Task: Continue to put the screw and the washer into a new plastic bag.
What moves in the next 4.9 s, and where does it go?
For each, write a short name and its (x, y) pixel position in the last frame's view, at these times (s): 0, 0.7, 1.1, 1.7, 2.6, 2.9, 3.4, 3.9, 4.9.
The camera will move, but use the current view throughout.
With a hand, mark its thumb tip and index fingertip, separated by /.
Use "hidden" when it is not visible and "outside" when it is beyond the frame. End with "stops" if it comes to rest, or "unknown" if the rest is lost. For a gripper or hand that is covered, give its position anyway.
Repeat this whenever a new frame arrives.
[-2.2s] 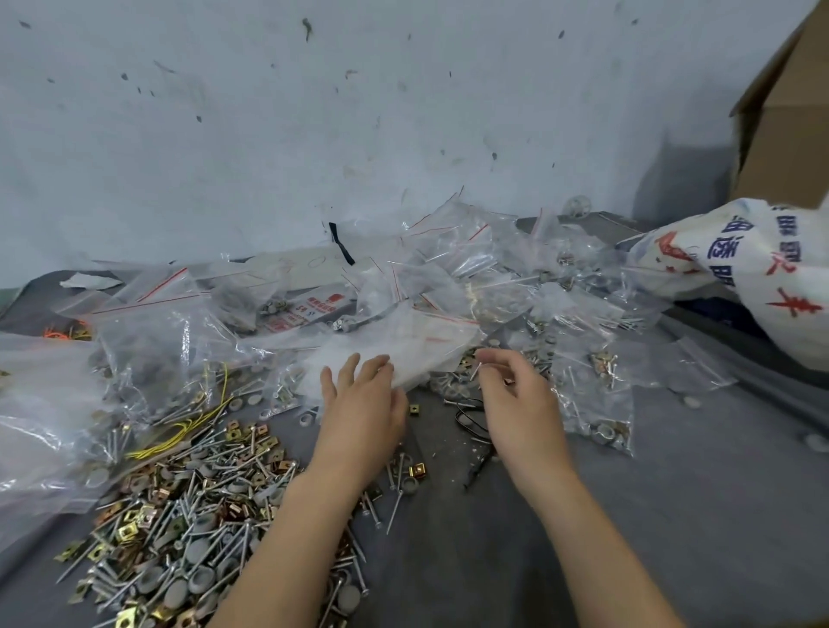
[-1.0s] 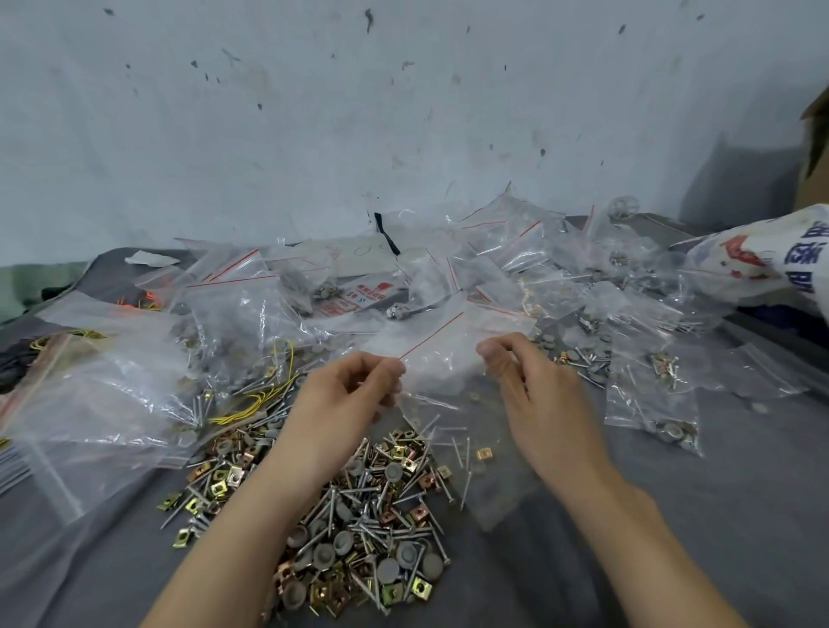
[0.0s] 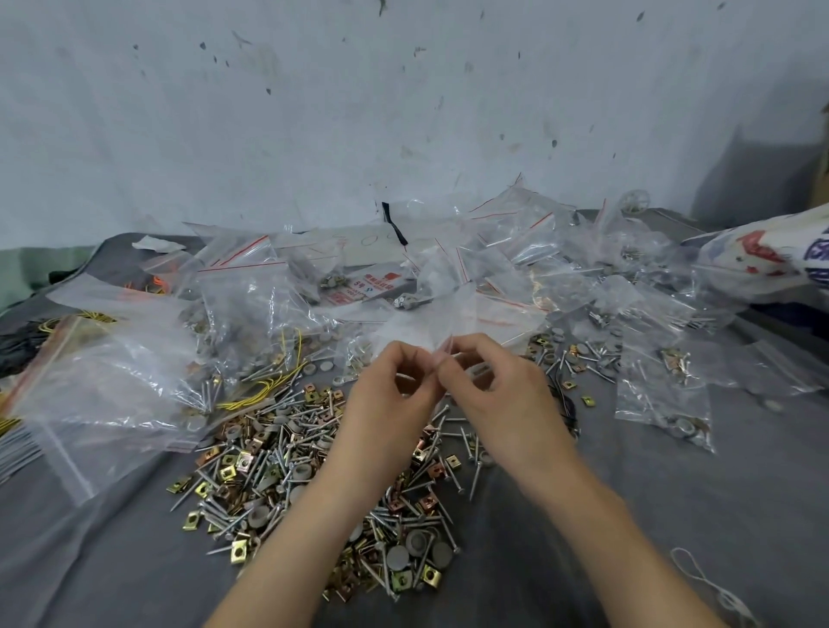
small clear zip bag with red line: (447, 382) (444, 385) (447, 387) (435, 377) (436, 403) (451, 419) (457, 411) (461, 415) (512, 402)
left hand: (449, 363)/(438, 375) (430, 359)/(435, 373) (417, 380)/(428, 376) (390, 388)/(407, 362) (460, 420)/(467, 413) (442, 403)/(460, 411) (475, 407)/(490, 410) (482, 417)/(494, 413) (443, 440)/(437, 413)
right hand: (438, 353)/(437, 354) (456, 357)/(440, 362) (448, 375)/(450, 363) (443, 377)/(470, 310) (435, 439)/(428, 356) (434, 437)/(429, 373) (442, 437)/(450, 360) (454, 431)/(455, 383) (492, 383)/(504, 354)

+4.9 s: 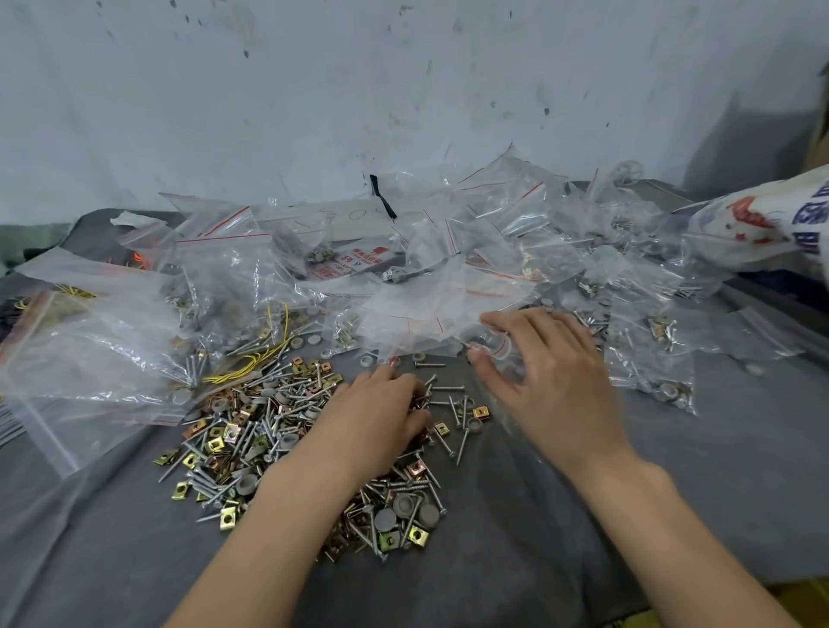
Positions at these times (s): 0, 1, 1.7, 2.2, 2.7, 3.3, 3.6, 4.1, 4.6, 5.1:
small clear zip bag with red line: (499, 369) (476, 370) (509, 366) (505, 373) (505, 371) (435, 380) (433, 381) (435, 378) (447, 382) (488, 373)
silver screw: hidden hidden hidden hidden hidden (393, 346) (394, 352) (410, 348) hidden hidden
left hand: (431, 408)/(425, 382) (408, 380)/(407, 386) (491, 415)/(493, 412) (487, 415)/(486, 411) (482, 414)/(486, 410) (382, 350)/(400, 338) (388, 351)/(410, 341) (398, 343)/(408, 338) (422, 352)/(433, 348) (420, 376)/(434, 366)
right hand: (479, 350)/(491, 321) (458, 364)/(477, 326) (497, 310)/(504, 296) (487, 317)/(485, 315) (480, 314)/(479, 317) (418, 389)/(426, 384) (416, 396)/(422, 391) (418, 395)/(432, 383) (419, 389)/(434, 377) (456, 349)/(469, 348)

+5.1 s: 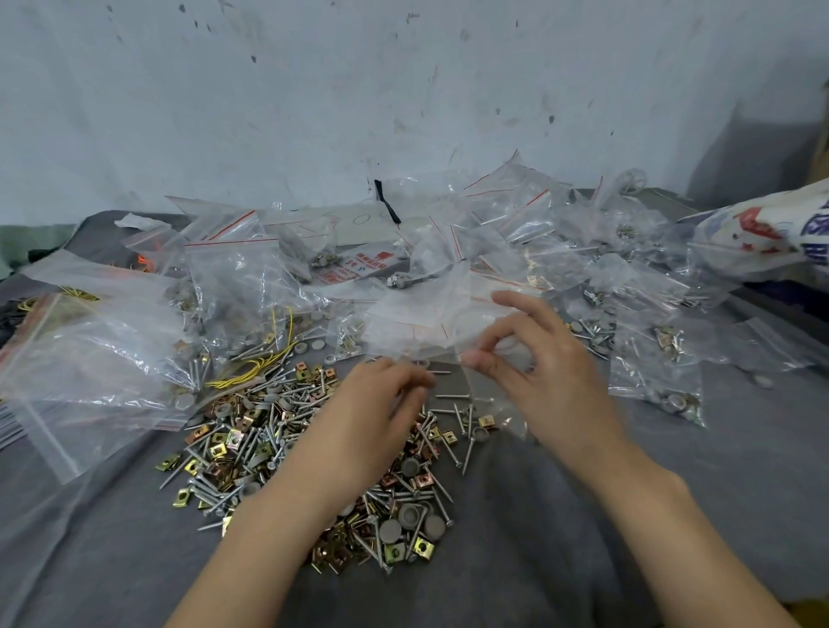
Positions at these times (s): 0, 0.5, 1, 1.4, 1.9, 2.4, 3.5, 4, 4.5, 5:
small clear zip bag with red line: (496, 382) (546, 345) (545, 366) (514, 383) (505, 381) (515, 373) (534, 373) (532, 373) (514, 378) (513, 379)
silver screw: hidden hidden hidden (433, 318) (473, 325) hidden hidden hidden hidden hidden
silver screw: hidden hidden hidden hidden hidden hidden hidden (435, 333) (472, 298) hidden
left hand: (427, 384)/(441, 374) (442, 424)/(450, 412) (430, 379)/(432, 365) (416, 305)/(420, 305) (465, 306)/(479, 301) (434, 309)/(451, 307) (481, 440)/(465, 431) (420, 325)/(430, 327) (458, 285)/(469, 272) (478, 302)/(495, 291)
right hand: (464, 358)/(477, 356) (547, 289)/(560, 289) (522, 318)/(535, 317) (478, 342)/(490, 339) (469, 348)/(477, 342) (488, 333)/(496, 321) (512, 319)/(519, 318) (508, 324)/(517, 321) (486, 334)/(496, 332) (481, 338)/(487, 335)

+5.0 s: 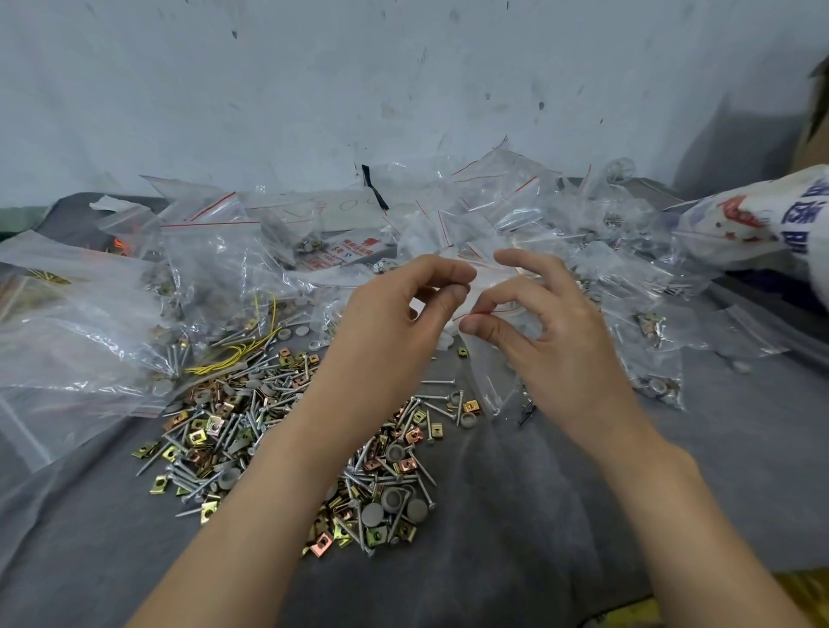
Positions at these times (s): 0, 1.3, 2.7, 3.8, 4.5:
small clear zip bag with red line: (496, 363) (512, 358) (507, 365) (510, 365) (515, 362)
left hand: (461, 285)/(479, 273) (462, 388)/(449, 387) (441, 268)/(459, 259) (451, 283)/(472, 274) (450, 409)/(459, 382)
right hand: (464, 321)/(471, 319) (484, 308)/(493, 306) (478, 316)/(487, 316) (479, 315)/(486, 314) (483, 311)/(495, 309)

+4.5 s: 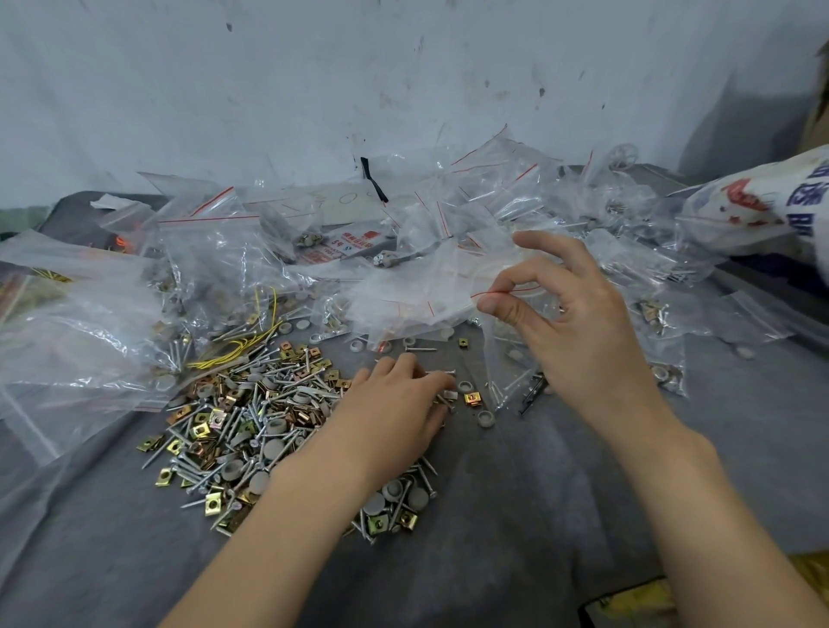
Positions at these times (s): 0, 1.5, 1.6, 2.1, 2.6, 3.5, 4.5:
silver screw: hidden hidden (431, 349) (482, 265) hidden hidden hidden
left hand: (450, 399)/(459, 372) (437, 374)/(439, 372) (433, 359)/(434, 359) (466, 243)/(484, 236) (460, 254)/(478, 255) (453, 407)/(454, 391) (441, 356)/(434, 357)

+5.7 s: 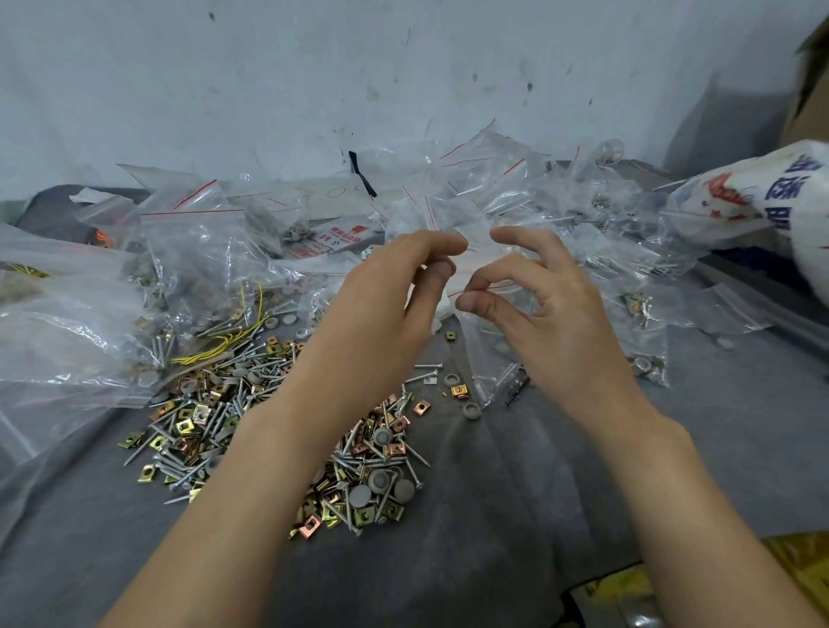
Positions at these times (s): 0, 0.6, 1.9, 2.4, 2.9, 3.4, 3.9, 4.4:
small clear zip bag with red line: (492, 347) (496, 344) (446, 325) (474, 319) (425, 353) (431, 343) (436, 341) (438, 341)
left hand: (444, 264)/(466, 245) (465, 301)/(468, 294) (439, 290)/(441, 291) (448, 322)/(449, 320) (409, 372)/(418, 358) (386, 367)/(392, 345) (402, 379)/(394, 374) (397, 378)/(403, 365)
right hand: (456, 296)/(465, 296) (474, 271)/(487, 243) (433, 365)/(446, 299) (474, 345)/(467, 327) (404, 383)/(414, 300) (416, 355)/(434, 291) (418, 353)/(441, 285) (419, 355)/(443, 287)

